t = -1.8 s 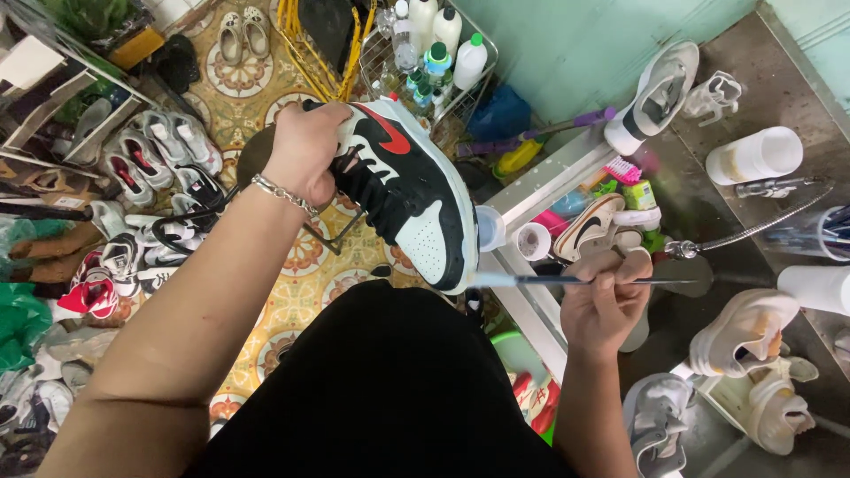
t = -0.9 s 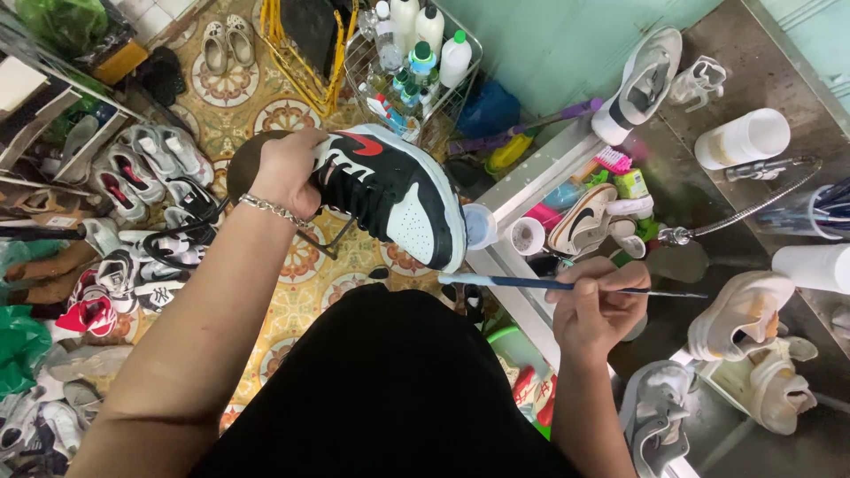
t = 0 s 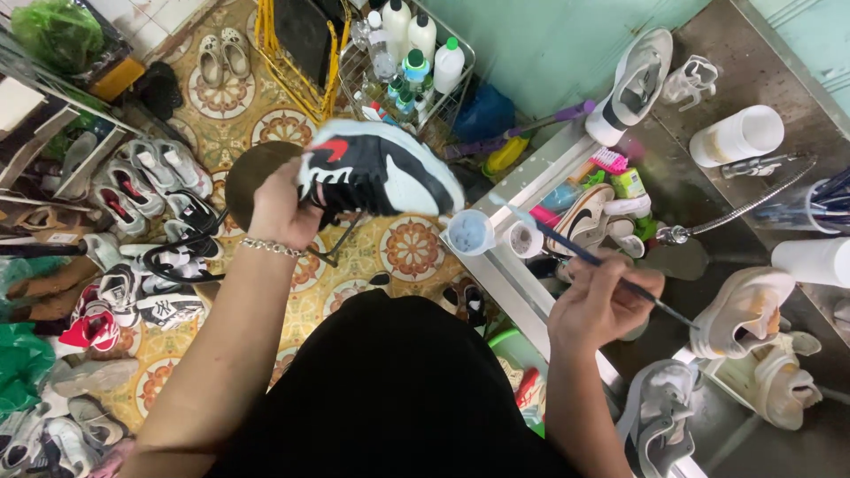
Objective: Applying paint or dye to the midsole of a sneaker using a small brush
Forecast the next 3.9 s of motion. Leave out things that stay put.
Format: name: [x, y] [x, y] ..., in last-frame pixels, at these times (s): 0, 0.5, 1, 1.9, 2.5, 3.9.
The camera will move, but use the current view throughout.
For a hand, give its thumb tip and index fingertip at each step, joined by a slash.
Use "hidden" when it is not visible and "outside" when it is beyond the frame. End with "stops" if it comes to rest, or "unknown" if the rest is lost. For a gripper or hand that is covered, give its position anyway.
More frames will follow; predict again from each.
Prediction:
black and white sneaker with red swoosh: [376, 173] [286, 157] [335, 185] [393, 228] [386, 220] [540, 160]
thin dark blue paintbrush: [594, 260] [514, 252] [543, 251] [623, 224] [611, 228] outside
left hand: [304, 160]/[313, 166] [231, 161]/[261, 139] [369, 280]/[340, 272] [313, 314]/[331, 291] [314, 307]/[333, 279] [474, 168]/[477, 153]
right hand: [610, 258]/[622, 274] [481, 246]/[488, 247] [525, 241]/[532, 244] [652, 226]/[664, 241] [636, 233]/[648, 247] outside

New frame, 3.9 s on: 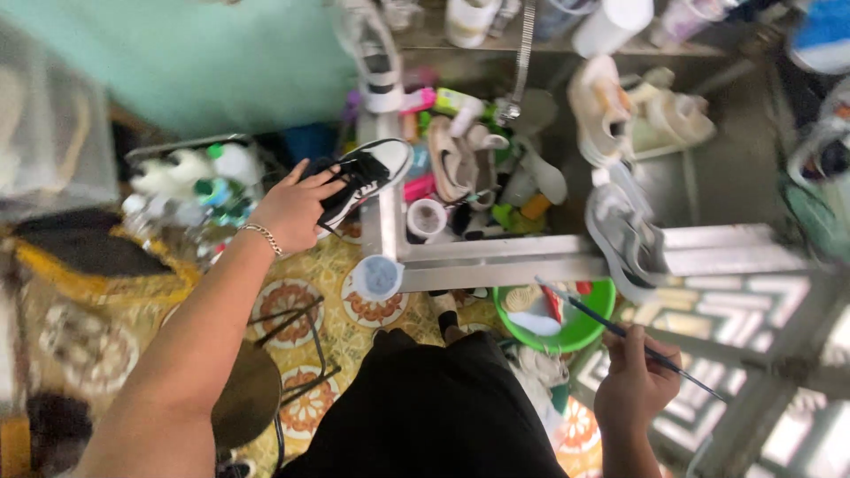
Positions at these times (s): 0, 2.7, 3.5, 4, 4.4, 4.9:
black and white sneaker with red swoosh: [359, 177] [387, 155] stops
white sneaker with multicolored patterned panels: hidden outside [366, 287] [187, 402] [151, 340] [130, 318]
thin dark blue paintbrush: [630, 339] outside [579, 155] [439, 255] stops
right hand: [638, 330]/[644, 349] outside [575, 166]/[535, 165] [426, 244]/[423, 257] [414, 261]/[420, 260] [411, 260]/[418, 260]

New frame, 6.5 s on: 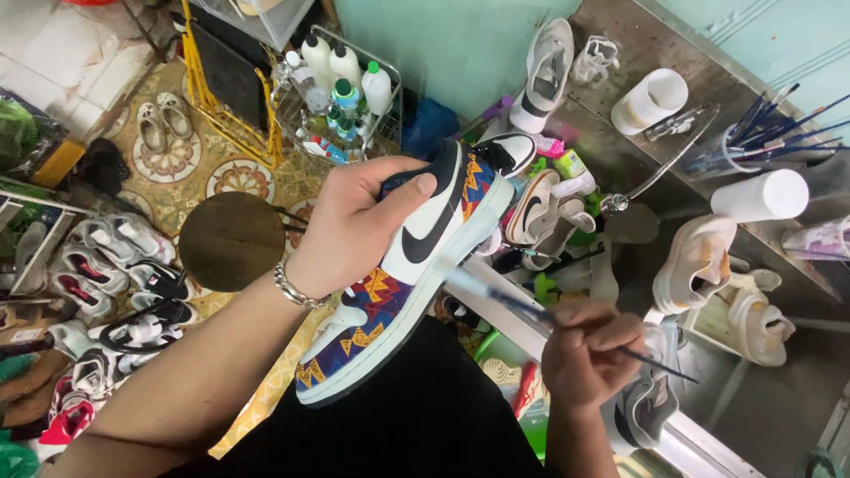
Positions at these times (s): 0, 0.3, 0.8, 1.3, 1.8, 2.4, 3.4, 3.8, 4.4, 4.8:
white sneaker with multicolored patterned panels: [405, 270] [416, 274] [420, 281] [414, 281] [397, 281] [378, 275] [310, 232] [317, 221] [386, 217] [407, 222]
thin dark blue paintbrush: [568, 327] [588, 331] [593, 330] [593, 332] [570, 343] [560, 342] [446, 261] [499, 248] [514, 291] [521, 339]
left hand: [432, 182]/[443, 178] [443, 188]/[448, 180] [449, 201]/[455, 194] [443, 208]/[445, 193] [425, 207]/[431, 196] [401, 192]/[413, 186] [294, 163]/[305, 165] [305, 156]/[314, 156] [386, 135]/[404, 140] [406, 135]/[415, 133]
right hand: [576, 324]/[602, 345] [594, 332]/[616, 348] [600, 329]/[615, 340] [606, 326]/[615, 343] [580, 336]/[595, 347] [574, 327]/[587, 344] [430, 251]/[435, 259] [488, 239]/[494, 244] [539, 288]/[542, 294] [539, 343]/[557, 346]

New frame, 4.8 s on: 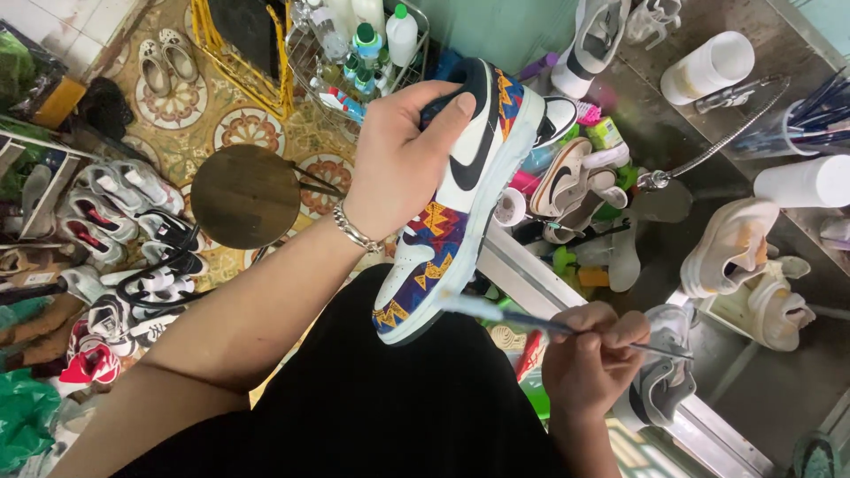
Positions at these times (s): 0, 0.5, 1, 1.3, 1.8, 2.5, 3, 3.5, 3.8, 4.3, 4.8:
white sneaker with multicolored patterned panels: [458, 199] [463, 205] [467, 230] [466, 235] [461, 238] [442, 245] [417, 246] [337, 197] [311, 145] [359, 171] [414, 203]
thin dark blue paintbrush: [568, 329] [592, 331] [597, 308] [594, 331] [598, 312] [604, 306] [602, 298] [512, 230] [488, 224] [568, 236] [577, 289]
left hand: [469, 99]/[474, 96] [468, 103]/[471, 101] [482, 131]/[489, 129] [489, 141]/[497, 131] [487, 141]/[496, 131] [468, 151]/[476, 146] [444, 164]/[449, 152] [335, 160]/[333, 155] [302, 150]/[309, 126] [382, 130]/[361, 158] [448, 150]/[418, 184]
right hand: [589, 335]/[607, 339] [610, 345]/[631, 351] [613, 315]/[633, 325] [613, 334]/[633, 341] [610, 320]/[634, 334] [620, 320]/[642, 331] [623, 297]/[644, 310] [482, 214]/[487, 218] [466, 216]/[474, 221] [583, 233]/[591, 243] [599, 295]/[624, 312]

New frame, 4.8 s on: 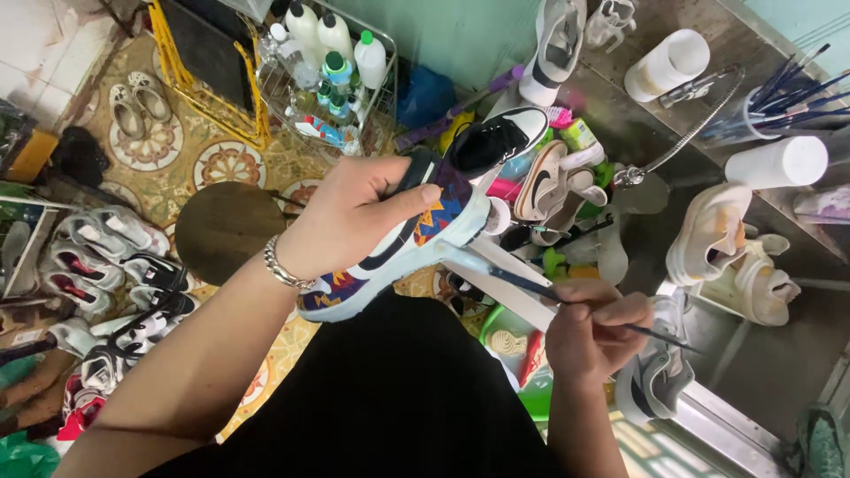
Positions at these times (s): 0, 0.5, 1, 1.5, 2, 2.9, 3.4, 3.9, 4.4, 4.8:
white sneaker with multicolored patterned panels: [397, 236] [419, 259] [418, 266] [411, 256] [328, 227] [387, 230] [404, 251] [403, 257] [395, 256] [383, 257]
thin dark blue paintbrush: [566, 299] [610, 328] [628, 319] [594, 317] [482, 246] [538, 274] [565, 300] [557, 326] [566, 297] [560, 294]
left hand: [424, 182]/[399, 218] [463, 199]/[393, 218] [465, 207]/[393, 228] [441, 217]/[377, 235] [314, 196]/[315, 232] [392, 209]/[368, 244] [410, 221]/[382, 267] [407, 232]/[376, 270] [397, 235]/[373, 269] [390, 242]/[370, 282]
right hand: [587, 302]/[613, 317] [617, 333]/[641, 349] [634, 314]/[657, 344] [612, 317]/[637, 335] [460, 230]/[463, 237] [553, 269]/[566, 275] [570, 302]/[589, 312] [560, 320]/[585, 329] [576, 299]/[596, 312] [570, 290]/[590, 302]

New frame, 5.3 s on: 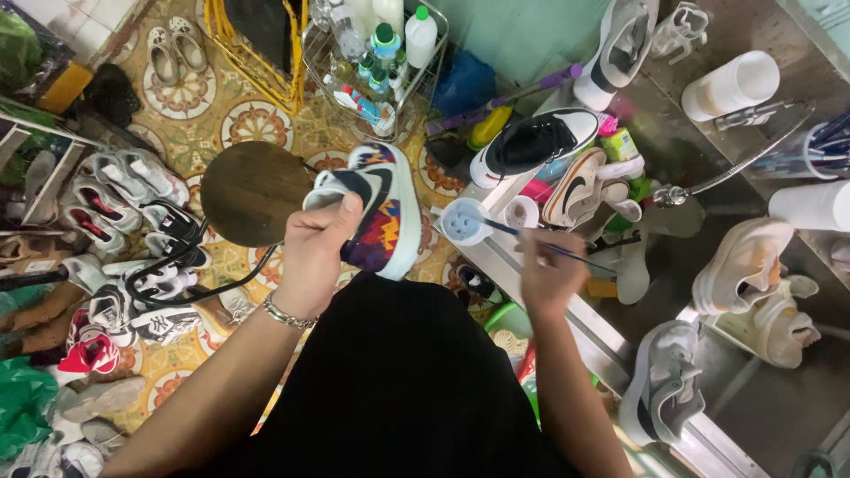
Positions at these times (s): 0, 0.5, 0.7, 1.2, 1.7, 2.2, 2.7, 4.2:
white sneaker with multicolored patterned panels: [372, 210] [366, 191] [395, 188] [478, 213] [506, 229] [500, 233] [473, 225] [434, 203]
thin dark blue paintbrush: [547, 247] [541, 247] [576, 269] [599, 322] [608, 365] [632, 328] [630, 305] [590, 277]
left hand: [358, 198]/[344, 244] [363, 229]/[333, 258] [381, 232]/[346, 256] [441, 265]/[386, 273] [468, 289]/[401, 276] [456, 303]/[384, 282] [423, 291]/[358, 270] [414, 207]/[390, 180]
right hand: [525, 232]/[534, 241] [527, 234]/[534, 243] [585, 260]/[590, 271] [614, 324]/[631, 334] [634, 366]/[654, 372] [658, 326]/[662, 347] [655, 306]/[662, 322] [613, 277]/[618, 284]

